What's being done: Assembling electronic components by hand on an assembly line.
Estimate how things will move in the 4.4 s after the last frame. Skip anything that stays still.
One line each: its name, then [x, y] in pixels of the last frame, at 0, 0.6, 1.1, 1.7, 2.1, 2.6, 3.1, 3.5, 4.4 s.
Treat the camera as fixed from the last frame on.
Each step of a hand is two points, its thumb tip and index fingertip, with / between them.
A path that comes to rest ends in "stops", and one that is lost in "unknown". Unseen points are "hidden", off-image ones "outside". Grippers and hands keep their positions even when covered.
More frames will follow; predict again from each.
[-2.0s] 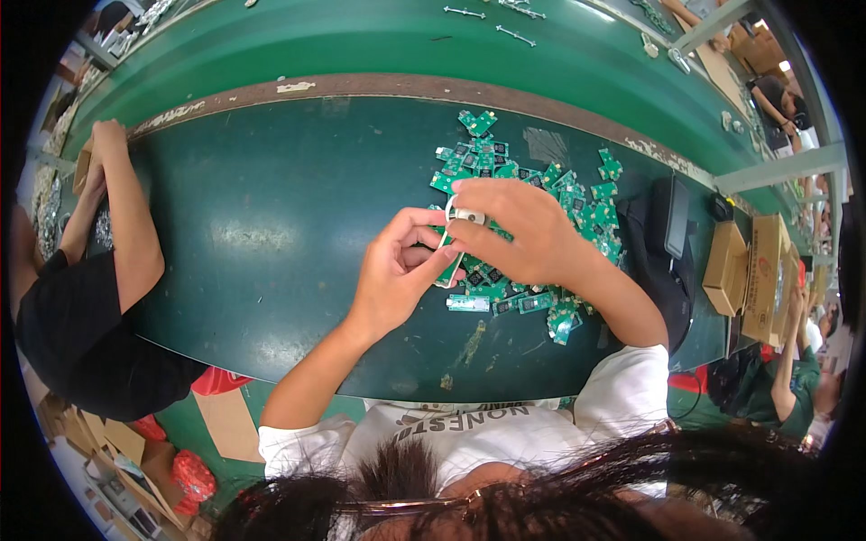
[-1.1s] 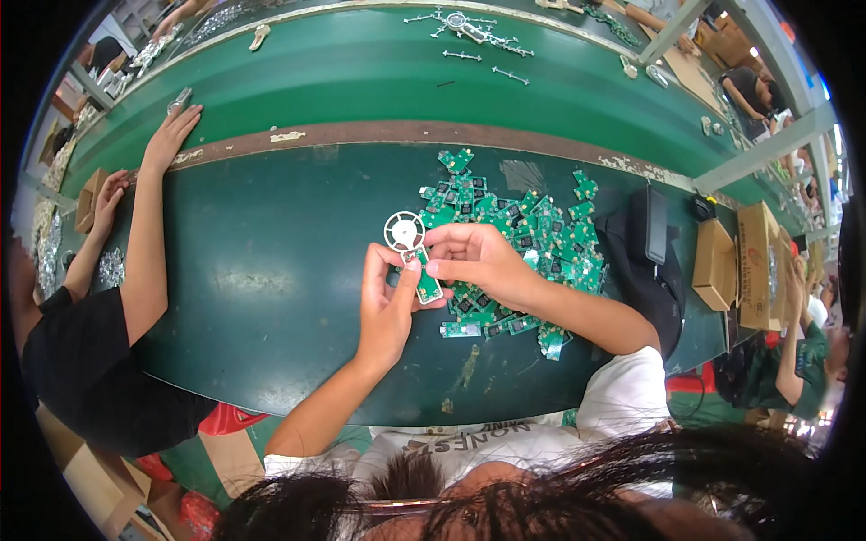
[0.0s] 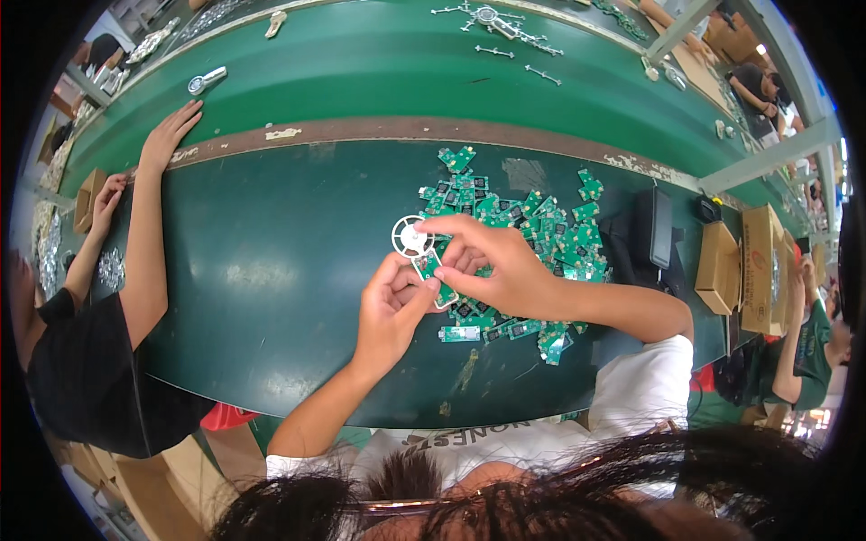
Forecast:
white mini fan housing with circuit board: [422, 257] [440, 224] [609, 66] [672, 121] stops
white mini fan housing: [495, 22] [495, 22] [495, 22] [500, 31] [503, 37] [449, 213] [451, 239] [445, 243] [454, 247]
small green circuit board: hidden hidden hidden hidden [423, 284] [408, 243] [408, 237] hidden hidden
left hand: [435, 280]/[429, 255] [436, 277]/[412, 234] [408, 276]/[411, 253] [420, 292]/[418, 269] [410, 281]/[404, 273] [405, 266]/[422, 265] [427, 270]/[424, 252] [430, 278]/[424, 270] [427, 270]/[424, 259]
right hand: [446, 278]/[422, 228] [455, 236]/[454, 191] [613, 71]/[627, 63] [538, 33]/[533, 16] [499, 34]/[507, 21] [452, 187]/[460, 148] [450, 226]/[418, 213] [452, 245]/[409, 248] [459, 256]/[411, 248]

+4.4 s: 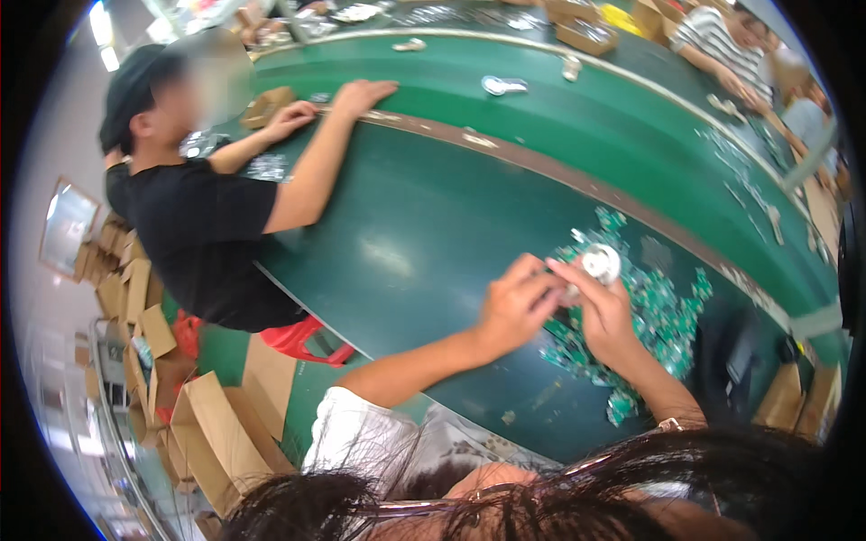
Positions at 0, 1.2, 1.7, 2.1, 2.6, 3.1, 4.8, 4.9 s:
white mini fan housing: [593, 270] [605, 257] [602, 279] [602, 260] [587, 270] [595, 273] [589, 268] [589, 268]
small green circuit board: hidden [537, 264] [540, 265] [535, 285] [537, 284] [547, 287] stops
left hand: [556, 292]/[559, 281] [540, 292]/[550, 287] [545, 291]/[547, 288] [532, 296]/[520, 303] [534, 287]/[547, 267] [545, 297]/[545, 282] [544, 298]/[544, 292] [544, 298]/[544, 292]
right hand: [586, 290]/[556, 264] [562, 291]/[569, 283] [557, 302]/[561, 289] [562, 292]/[567, 287] [544, 304]/[551, 300] [557, 297]/[562, 296] stops

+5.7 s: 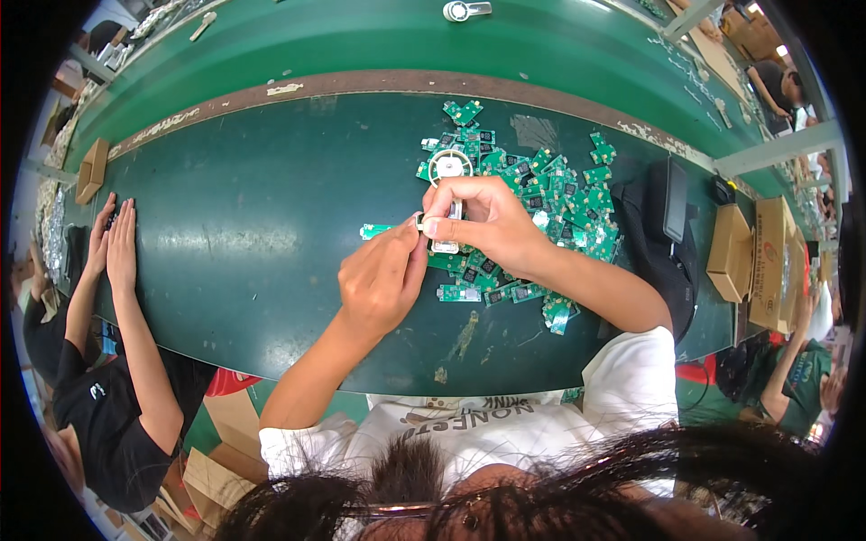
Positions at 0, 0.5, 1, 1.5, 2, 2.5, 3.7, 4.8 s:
white mini fan housing: [449, 189] [438, 181] [447, 215] [451, 214] [454, 213] [453, 227] [424, 202] outside
white mini fan housing: [465, 11] [465, 11] [465, 11] [465, 11] [465, 11] [465, 11] [465, 11] [595, 41]
small green circuit board: [421, 225] [402, 240] [420, 235] [432, 233] [436, 239] [445, 246] [437, 242] outside
left hand: [416, 235]/[413, 230] [411, 224]/[414, 223] [427, 233]/[422, 241] [419, 227]/[419, 233] [420, 226]/[427, 230] [435, 239]/[431, 202] [424, 232]/[404, 205] [431, 255]/[433, 241]
right hand: [425, 233]/[434, 231] [430, 216]/[410, 202] [459, 235]/[458, 223] [451, 231]/[448, 221] [451, 224]/[437, 215] [455, 230]/[458, 219] [433, 221]/[428, 164] [575, 48]/[588, 33]

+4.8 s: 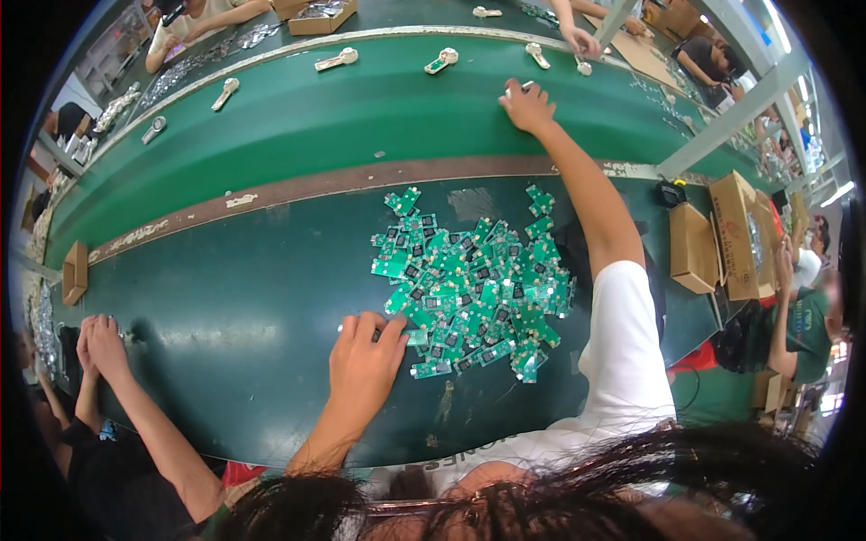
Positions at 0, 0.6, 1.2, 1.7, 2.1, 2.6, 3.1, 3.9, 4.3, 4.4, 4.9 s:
white mini fan housing: [521, 89] [424, 182] [385, 264] [391, 287] [395, 279] [404, 260] [396, 279] stops
small green circuit board: [414, 337] [381, 309] [334, 303] [367, 310] [353, 305] [356, 300] [381, 312] [382, 308] stops
left hand: [400, 337]/[400, 324] [377, 321]/[367, 304] [359, 308]/[348, 297] [383, 318]/[376, 310] [378, 314]/[369, 307] [370, 315]/[370, 304] [387, 319]/[376, 311] [385, 315]/[373, 319] stops
right hand: [505, 100]/[515, 80] [438, 179]/[423, 170] [398, 270]/[386, 223] [399, 288]/[382, 248] [395, 302]/[371, 302] [396, 296]/[397, 292] [392, 313]/[398, 310] stops

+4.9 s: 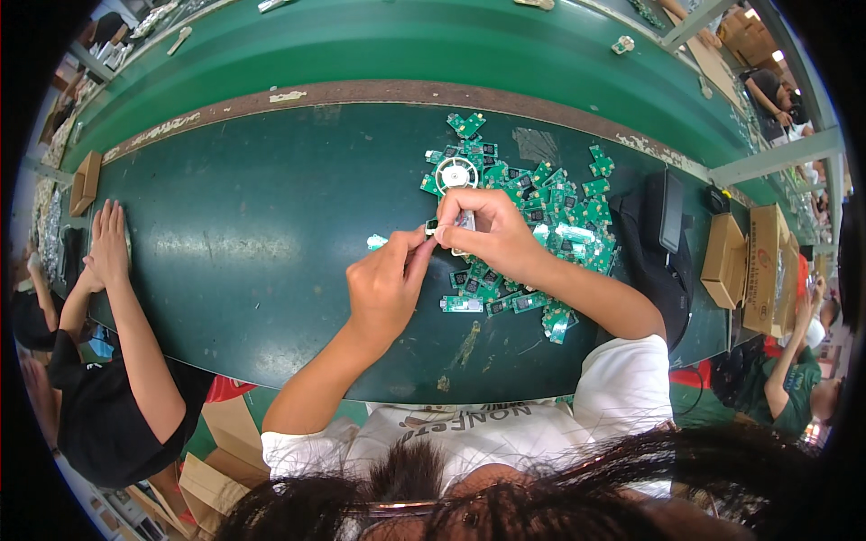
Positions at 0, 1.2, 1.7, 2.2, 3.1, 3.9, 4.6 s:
white mini fan housing: [459, 197] [460, 198] [457, 199] [458, 199] [457, 188] [424, 222] [428, 218]
small green circuit board: [430, 227] [429, 224] [427, 228] [430, 230] [410, 218] [419, 262] [424, 250]
left hand: [427, 242]/[417, 240] [425, 239]/[415, 239] [425, 242]/[417, 241] [429, 243]/[421, 240] [405, 229]/[402, 220] [422, 252]/[418, 258] [414, 234]/[416, 244]
right hand: [438, 239]/[447, 238] [436, 235]/[444, 237] [435, 241]/[443, 240] [436, 239]/[446, 242] [436, 221]/[422, 209] [435, 229]/[426, 217] [442, 240]/[439, 220]

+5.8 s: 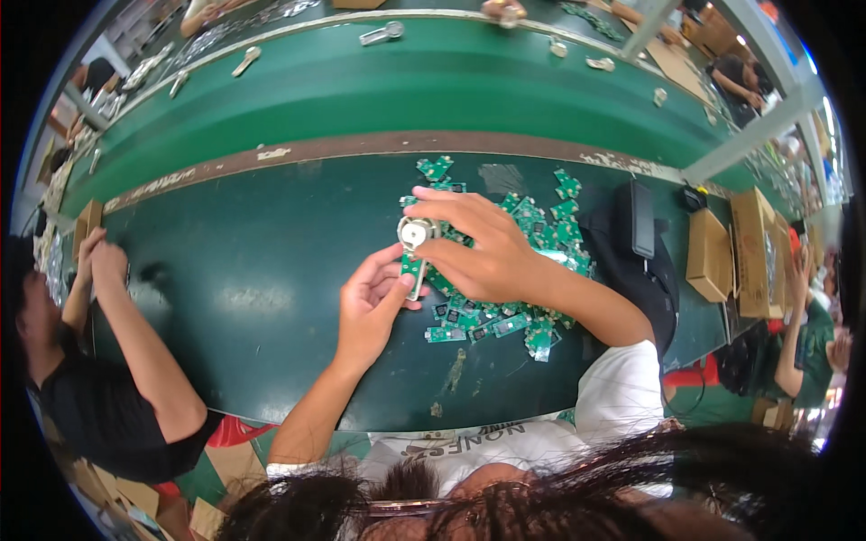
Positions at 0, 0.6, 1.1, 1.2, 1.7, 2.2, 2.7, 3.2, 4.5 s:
white mini fan housing: [415, 252] [412, 268] [404, 263] [398, 264] [477, 88] [486, 37] stops
small green circuit board: [410, 273] [417, 292] [412, 289] [409, 291] [479, 98] [483, 42] stops
left hand: [410, 276]/[405, 243] [421, 289]/[415, 271] [413, 286]/[384, 244] [409, 287]/[379, 246] [412, 287]/[414, 262] [403, 363]/[444, 294] unknown
right hand: [435, 255]/[424, 248] [426, 275]/[422, 268] [417, 267]/[399, 223] [416, 280]/[392, 229] [469, 85]/[482, 70] [781, 233]/[716, 73] unknown

